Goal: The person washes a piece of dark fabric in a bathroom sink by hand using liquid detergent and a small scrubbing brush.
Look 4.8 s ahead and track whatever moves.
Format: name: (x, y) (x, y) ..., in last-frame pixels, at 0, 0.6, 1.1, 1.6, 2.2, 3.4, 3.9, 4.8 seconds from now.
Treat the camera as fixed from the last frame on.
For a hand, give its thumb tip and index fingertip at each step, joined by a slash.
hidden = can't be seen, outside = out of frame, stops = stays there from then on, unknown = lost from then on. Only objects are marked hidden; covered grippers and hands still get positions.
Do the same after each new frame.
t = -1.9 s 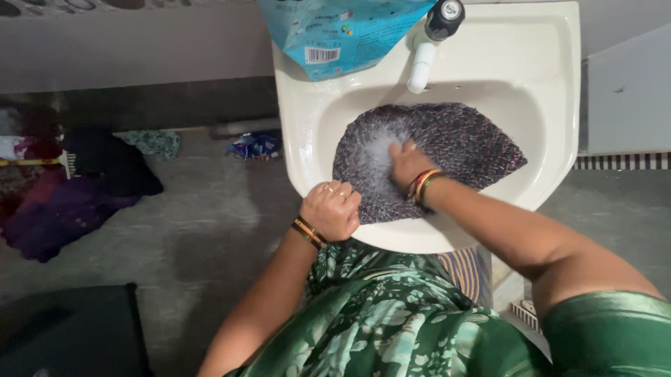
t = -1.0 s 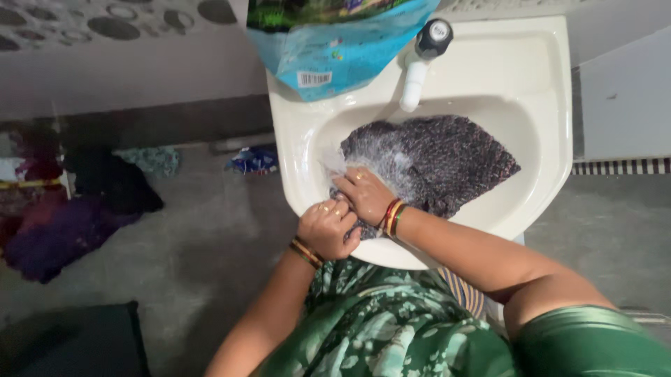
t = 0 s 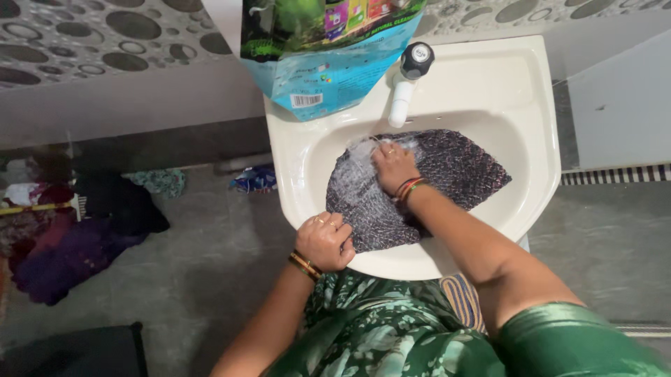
dark speckled fabric: (411, 183) (411, 183) (411, 183) (416, 179) (407, 183) (382, 189) (363, 192) (372, 200)
white and yellow scrubber: (372, 154) (339, 203) (366, 213) (354, 161) (435, 149) (461, 164) (432, 187) (411, 170)
left hand: (349, 241)/(343, 237) (349, 236)/(344, 226) (345, 241)/(340, 238) (371, 255)/(361, 252) (369, 252)/(366, 232) (449, 261)/(436, 231) (440, 287)/(427, 245) (439, 280)/(437, 263)
right hand: (376, 166)/(371, 159) (351, 232)/(340, 217) (377, 233)/(364, 222) (360, 190)/(346, 180) (434, 168)/(430, 165) (462, 188)/(460, 168) (448, 210)/(438, 187) (407, 191)/(405, 172)

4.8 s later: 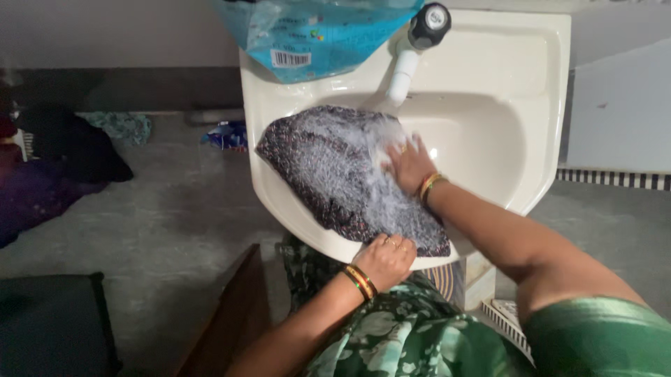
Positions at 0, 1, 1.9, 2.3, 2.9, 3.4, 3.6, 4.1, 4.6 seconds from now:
dark speckled fabric: (348, 176) (349, 167) (365, 163) (373, 163) (369, 162) (376, 161) (368, 159) (370, 162) (373, 156)
white and yellow scrubber: (393, 148) (363, 189) (379, 203) (349, 186) (379, 152) (331, 146) (425, 127) (369, 185) (430, 179)
left hand: (408, 265)/(407, 248) (411, 255)/(409, 252) (311, 189)/(313, 190) (313, 193)/(314, 196) (310, 191)/(312, 195) (309, 190)/(310, 194) (308, 189)/(310, 193) (308, 189)/(311, 190) (311, 170)/(310, 169)
right hand: (386, 170)/(387, 149) (369, 208)/(355, 191) (376, 226)/(377, 208) (361, 213)/(360, 192) (382, 175)/(380, 162) (330, 172)/(321, 150) (401, 152)/(403, 128) (366, 218)/(376, 202) (426, 203)/(431, 193)

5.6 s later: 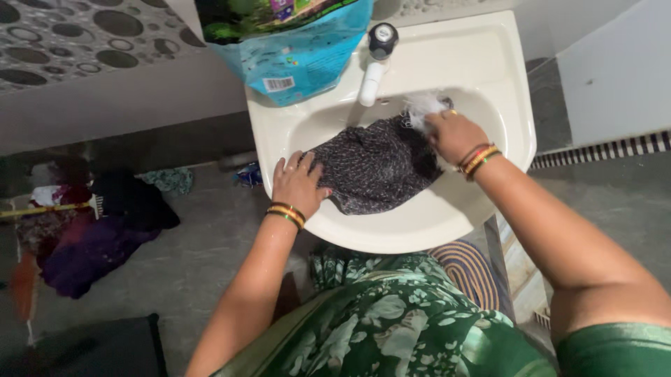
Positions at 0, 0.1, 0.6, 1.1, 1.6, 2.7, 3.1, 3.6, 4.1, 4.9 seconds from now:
dark speckled fabric: (375, 162) (376, 166) (372, 175) (385, 164) (374, 166) (374, 168) (378, 169) (381, 170) (375, 171) (358, 193)
white and yellow scrubber: (427, 113) (428, 126) (439, 145) (354, 188) (408, 165) (363, 133) (365, 180) (339, 207) (362, 201) (402, 144)
left hand: (329, 189)/(319, 168) (334, 202)/(323, 182) (357, 221)/(353, 219) (345, 234)/(332, 208) (334, 226)/(325, 220) (327, 227)/(327, 217) (328, 226)/(328, 214) (324, 222)/(321, 209) (388, 254)/(366, 220) (324, 243)/(333, 230)
right hand: (432, 137)/(429, 121) (431, 146)/(428, 128) (460, 155)/(446, 143) (336, 203)/(337, 191) (395, 176)/(388, 169) (356, 147)/(352, 143) (380, 190)/(357, 187) (352, 229)/(337, 216) (372, 219)/(362, 208) (404, 169)/(388, 152)

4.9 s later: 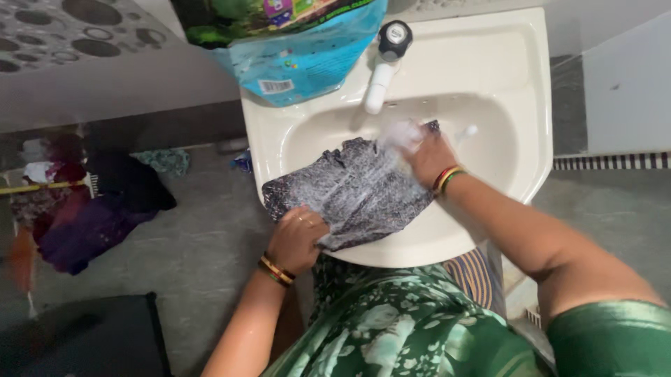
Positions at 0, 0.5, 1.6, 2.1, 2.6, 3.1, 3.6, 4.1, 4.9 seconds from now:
dark speckled fabric: (354, 192) (350, 182) (361, 182) (362, 175) (364, 176) (354, 179) (357, 168) (354, 176) (367, 184)
white and yellow scrubber: (406, 138) (410, 135) (353, 161) (339, 183) (361, 185) (432, 160) (392, 188) (407, 178) (411, 114)
left hand: (317, 242)/(327, 229) (331, 233)/(327, 214) (333, 235)/(328, 219) (331, 232)/(323, 221) (333, 231)/(324, 219) (331, 224)/(325, 216) (323, 211)/(320, 204) (323, 238)/(329, 226) (327, 178)/(323, 180)
right hand: (405, 165)/(390, 147) (403, 166)/(393, 143) (349, 191)/(342, 168) (348, 210)/(333, 189) (370, 215)/(355, 188) (429, 191)/(420, 168) (395, 209)/(389, 192) (404, 201)/(401, 188) (412, 142)/(416, 128)

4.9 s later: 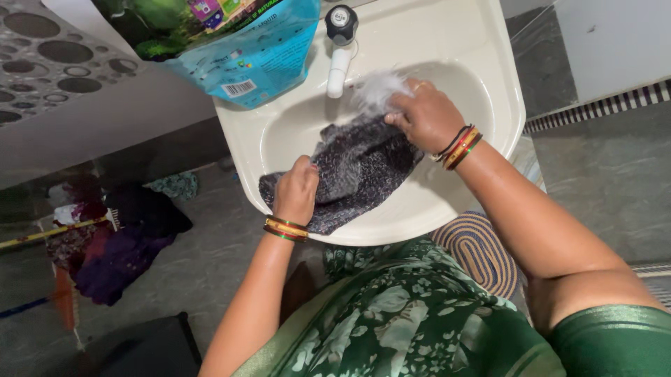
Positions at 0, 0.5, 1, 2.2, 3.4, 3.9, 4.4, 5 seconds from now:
dark speckled fabric: (351, 171) (351, 167) (405, 173) (367, 149) (369, 154) (374, 151) (366, 163) (373, 158)
white and yellow scrubber: (385, 95) (411, 101) (511, 97) (337, 181) (376, 155) (346, 179) (423, 114) (389, 165)
left hand: (311, 170)/(309, 173) (314, 201)/(297, 181) (353, 225)/(344, 212) (337, 225)/(327, 212) (332, 221)/(320, 212) (330, 221)/(318, 212) (337, 226)/(319, 210) (340, 227)/(329, 199)
right hand: (389, 122)/(392, 108) (399, 142)/(404, 114) (488, 144)/(500, 114) (343, 197)/(324, 186) (378, 171)/(370, 159) (337, 209)/(348, 211) (411, 144)/(415, 126) (384, 201)/(377, 180)

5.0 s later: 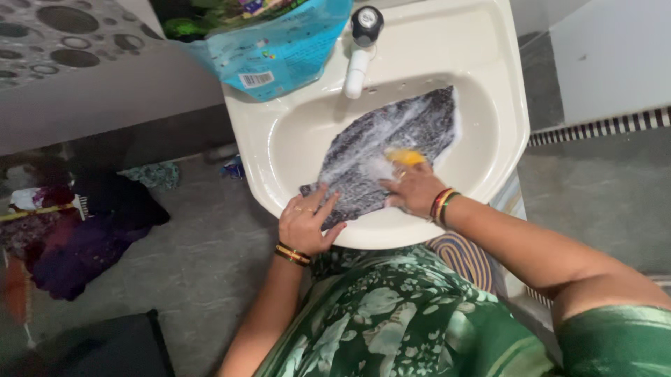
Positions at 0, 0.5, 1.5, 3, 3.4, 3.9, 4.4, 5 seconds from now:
dark speckled fabric: (381, 154) (380, 151) (388, 144) (389, 143) (396, 151) (365, 155) (362, 153) (384, 165)
white and yellow scrubber: (392, 163) (422, 116) (388, 126) (431, 114) (439, 102) (425, 83) (392, 118) (339, 187)
left hand: (344, 222)/(335, 193) (352, 216)/(340, 195) (349, 206)/(337, 199) (344, 182)/(339, 173) (331, 184)/(328, 179) (325, 183)/(313, 163) (343, 206)/(324, 166) (366, 240)/(365, 235)
right hand: (386, 199)/(379, 178) (414, 147)/(417, 127) (370, 158)/(380, 140) (437, 141)/(433, 136) (455, 120)/(443, 118) (424, 103)/(423, 91) (404, 142)/(392, 127) (361, 210)/(343, 199)

